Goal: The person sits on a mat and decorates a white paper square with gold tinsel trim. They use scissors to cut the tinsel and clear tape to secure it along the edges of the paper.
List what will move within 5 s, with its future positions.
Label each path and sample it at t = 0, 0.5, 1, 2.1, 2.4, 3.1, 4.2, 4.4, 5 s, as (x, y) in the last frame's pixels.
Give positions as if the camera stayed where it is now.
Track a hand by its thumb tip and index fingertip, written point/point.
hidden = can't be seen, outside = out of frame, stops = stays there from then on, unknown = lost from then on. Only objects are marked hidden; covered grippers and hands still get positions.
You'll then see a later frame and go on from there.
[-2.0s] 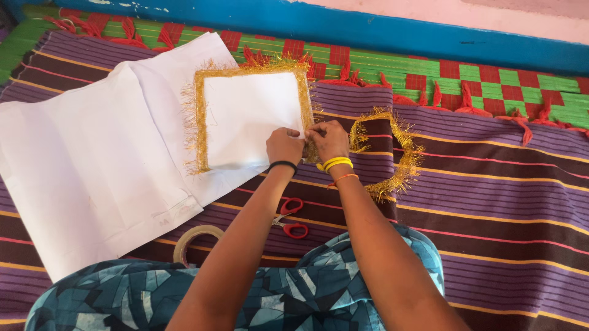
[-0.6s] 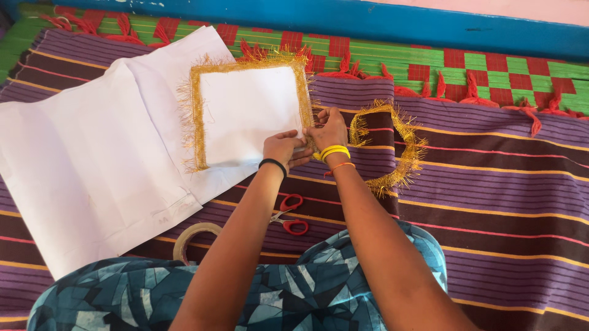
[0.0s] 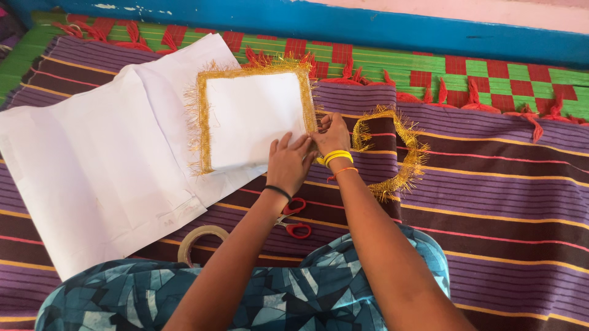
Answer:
loose gold tinsel strand: (410, 146) (410, 146) (410, 146) (410, 146) (411, 140) (341, 195) (290, 194) (293, 194) (282, 186)
left hand: (313, 153)/(310, 137) (316, 172)/(309, 140) (318, 172)/(310, 139) (315, 177)/(308, 141) (302, 188)/(297, 149) (264, 211)/(260, 195) (245, 197)/(231, 183) (241, 200)/(237, 191) (204, 181)/(206, 175)
right hand: (310, 134)/(325, 123) (314, 128)/(324, 123) (311, 132)/(329, 123) (323, 134)/(332, 128) (340, 151)/(355, 141) (284, 196)/(286, 191) (246, 192)/(244, 181) (246, 193)/(250, 185) (239, 230)/(255, 217)

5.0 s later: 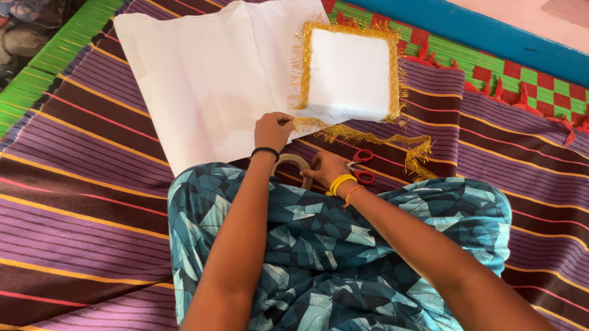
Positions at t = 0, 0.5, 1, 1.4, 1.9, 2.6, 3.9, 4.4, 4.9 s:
loose gold tinsel strand: (368, 138) (381, 139) (389, 143) (387, 144) (383, 144) (369, 148) stops
roll of clear tape: (291, 174) (320, 160) (330, 143) (332, 141) (329, 143) (316, 146) (290, 139) (247, 139) (243, 129)
left hand: (290, 122)/(291, 118) (280, 119)/(278, 114) (317, 127)/(314, 113) (316, 126)/(315, 124) (315, 123)/(311, 121) (300, 116)/(298, 117) (257, 101)/(257, 105) (207, 118)/(209, 121) (214, 124)/(211, 124)
right hand: (303, 174)/(317, 168) (330, 151)/(337, 147) (339, 137)/(339, 134) (337, 136)/(337, 133) (334, 140)/(333, 138) (313, 146)/(322, 152) (305, 144)/(311, 140) (267, 130)/(270, 137) (264, 120)/(272, 131)

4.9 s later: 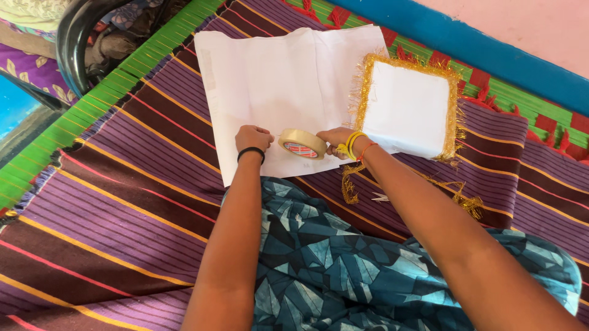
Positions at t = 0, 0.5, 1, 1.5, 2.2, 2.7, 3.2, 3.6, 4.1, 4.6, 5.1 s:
loose gold tinsel strand: (419, 176) (419, 176) (419, 176) (419, 176) (419, 176) (419, 176) (419, 176) (419, 176) (430, 178) (399, 161) (437, 174)
roll of clear tape: (302, 143) (303, 140) (285, 131) (242, 132) (252, 136) (266, 136) (269, 138) (291, 137) stops
left hand: (272, 137)/(269, 136) (276, 136)/(269, 134) (255, 127)/(255, 128) (211, 140)/(211, 143) (218, 145)/(207, 146) (218, 144)/(215, 146) (206, 131)/(205, 138) (278, 115)/(274, 108) (356, 171)/(337, 168) (348, 169)/(345, 168) (362, 160)/(368, 157)
right hand: (318, 137)/(324, 149) (325, 126)/(326, 143) (301, 140)/(303, 129) (264, 133)/(263, 124) (275, 142)/(273, 133) (288, 148)/(289, 132) (290, 148)/(294, 127) (317, 151)/(318, 131) (389, 174)/(392, 170) (398, 158)/(400, 153) (392, 169)/(397, 145)

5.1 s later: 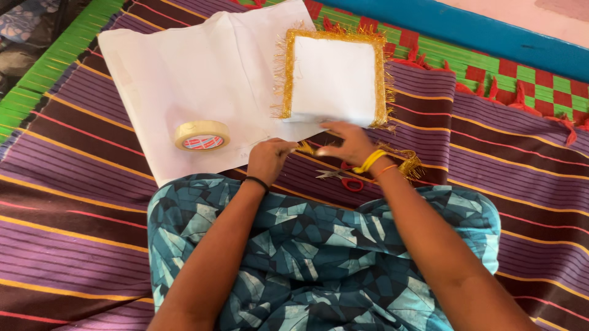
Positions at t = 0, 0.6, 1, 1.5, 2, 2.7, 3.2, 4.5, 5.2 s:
loose gold tinsel strand: (377, 148) (375, 149) (352, 156) (369, 158) (351, 144) (312, 148) (329, 170) (359, 122) (336, 133)
left hand: (290, 148)/(295, 144) (288, 140)/(285, 126) (293, 135)/(293, 135) (313, 148)/(317, 151) (329, 171)/(332, 168) (302, 142)/(305, 145) (327, 149)/(324, 147) (291, 140)/(286, 140) (296, 132)/(294, 129)
right hand: (320, 153)/(323, 128) (311, 136)/(311, 137) (303, 142)/(301, 139) (312, 135)/(309, 135) (429, 64)/(424, 67) (407, 65)/(403, 68) (324, 157)/(327, 156) (372, 118)/(376, 120) (322, 132)/(325, 130)

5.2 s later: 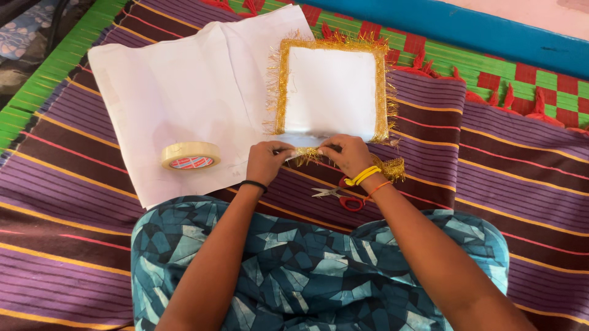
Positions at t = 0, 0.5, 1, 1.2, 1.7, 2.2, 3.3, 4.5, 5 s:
loose gold tinsel strand: (331, 156) (328, 146) (330, 138) (331, 137) (346, 143) (378, 142) (371, 139) (329, 167) (310, 129)
left hand: (292, 150)/(291, 147) (283, 136)/(279, 132) (282, 131)/(276, 130) (283, 130)/(274, 129) (282, 130)/(278, 128) (283, 132)/(278, 130) (282, 130)/(277, 123) (313, 157)/(309, 154) (287, 139)/(284, 137)
right hand: (320, 151)/(323, 147) (322, 142)/(325, 139) (328, 132)/(331, 130) (330, 131)/(334, 129) (346, 138)/(352, 134) (388, 140)/(389, 134) (387, 139)/(398, 136) (318, 154)/(319, 144) (354, 192)/(351, 182)

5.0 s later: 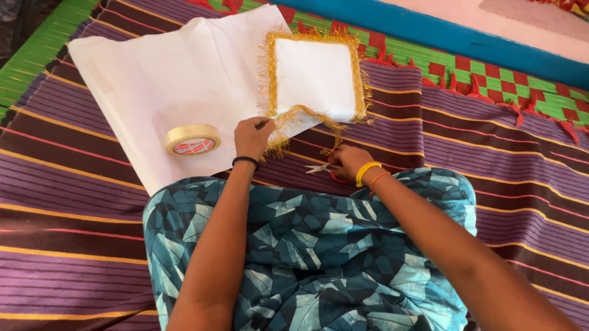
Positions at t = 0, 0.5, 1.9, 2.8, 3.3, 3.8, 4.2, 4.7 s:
loose gold tinsel strand: (293, 112) (291, 118) (277, 121) (281, 121) (278, 117) (278, 113) (278, 117) (277, 119)
red-handled scissors: (329, 169) (333, 171) (299, 139) (303, 142) (302, 146) (308, 149) (304, 142) (301, 139)
left hand: (273, 122)/(269, 121) (279, 124)/(275, 123) (274, 118)/(277, 115) (278, 120)/(282, 110) (266, 122)/(273, 103) (268, 116)/(267, 101) (270, 117)/(269, 103) (274, 121)/(276, 107)
right hand: (334, 170)/(331, 161) (340, 178)/(342, 169) (305, 137)/(296, 155) (310, 142)/(300, 158) (307, 152)/(299, 162) (311, 148)/(307, 166) (309, 141)/(302, 161) (308, 134)/(299, 156)

